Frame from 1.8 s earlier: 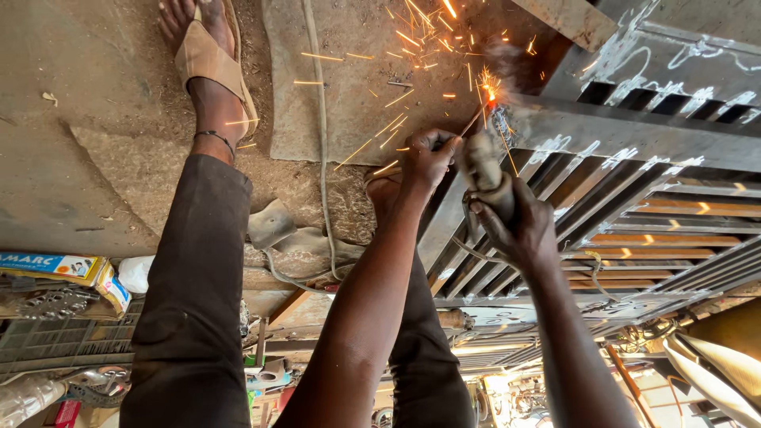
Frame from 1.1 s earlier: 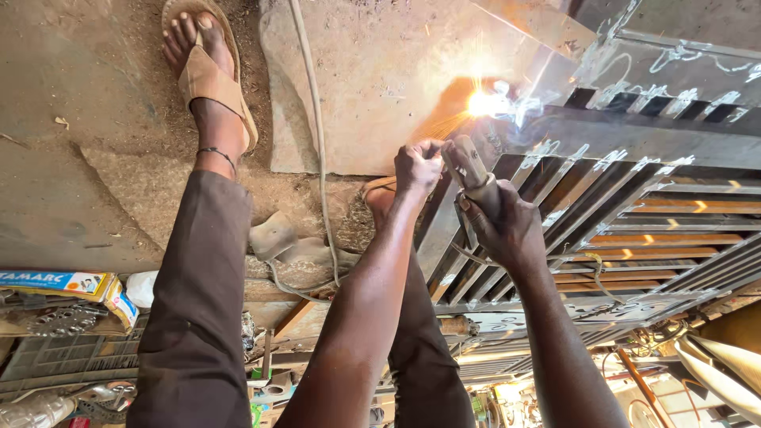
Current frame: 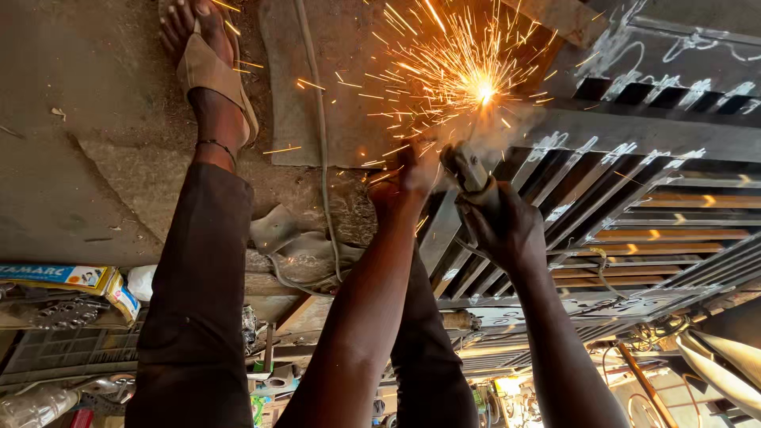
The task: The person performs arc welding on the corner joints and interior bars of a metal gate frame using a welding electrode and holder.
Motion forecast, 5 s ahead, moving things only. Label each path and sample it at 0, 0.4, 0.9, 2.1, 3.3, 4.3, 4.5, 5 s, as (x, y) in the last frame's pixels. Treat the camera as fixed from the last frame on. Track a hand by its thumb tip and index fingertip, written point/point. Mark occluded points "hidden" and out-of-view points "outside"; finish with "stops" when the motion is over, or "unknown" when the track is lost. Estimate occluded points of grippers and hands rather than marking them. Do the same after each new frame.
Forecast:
thin metal filler rod: (437, 117) (431, 116) (432, 123) hidden hidden (446, 130) (426, 121) (422, 121)
left hand: (445, 134)/(439, 131) (414, 138)/(401, 128) (421, 139)/(417, 142) (452, 145)/(457, 138) (457, 151)/(456, 144) (436, 138)/(433, 141) (422, 137)/(419, 145) (422, 146)/(419, 147)
right hand: (463, 208)/(487, 186) (469, 211)/(477, 198) (464, 215)/(478, 195) (463, 203)/(480, 191) (461, 205)/(485, 193) (454, 210)/(478, 195) (458, 206)/(483, 190) (461, 195)/(491, 181)

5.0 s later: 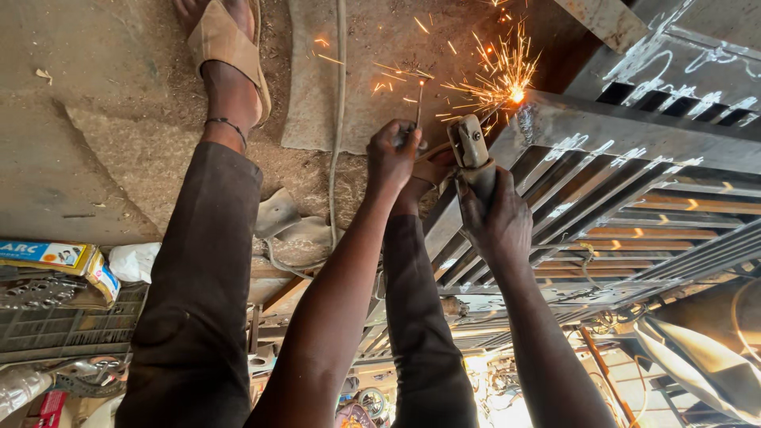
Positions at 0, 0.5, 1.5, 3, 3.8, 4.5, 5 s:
welding electrode holder with electrode: (476, 159) (470, 154) (490, 148) (487, 146) (488, 152) (493, 146) (486, 154)
thin metal filler rod: (420, 105) (486, 106) (505, 108) (498, 105) (501, 106) (506, 104) (500, 109)
left hand: (419, 131)/(417, 133) (446, 129)/(441, 125) (475, 127)/(477, 114) (476, 116)/(476, 113) (480, 117)/(473, 118) (464, 127)/(474, 117) (479, 118)/(476, 119)
right hand: (462, 185)/(492, 170) (461, 190)/(487, 166) (476, 182)/(505, 168) (474, 178)/(499, 165) (478, 181)/(504, 168) (479, 178)/(504, 163) (477, 190)/(502, 167)

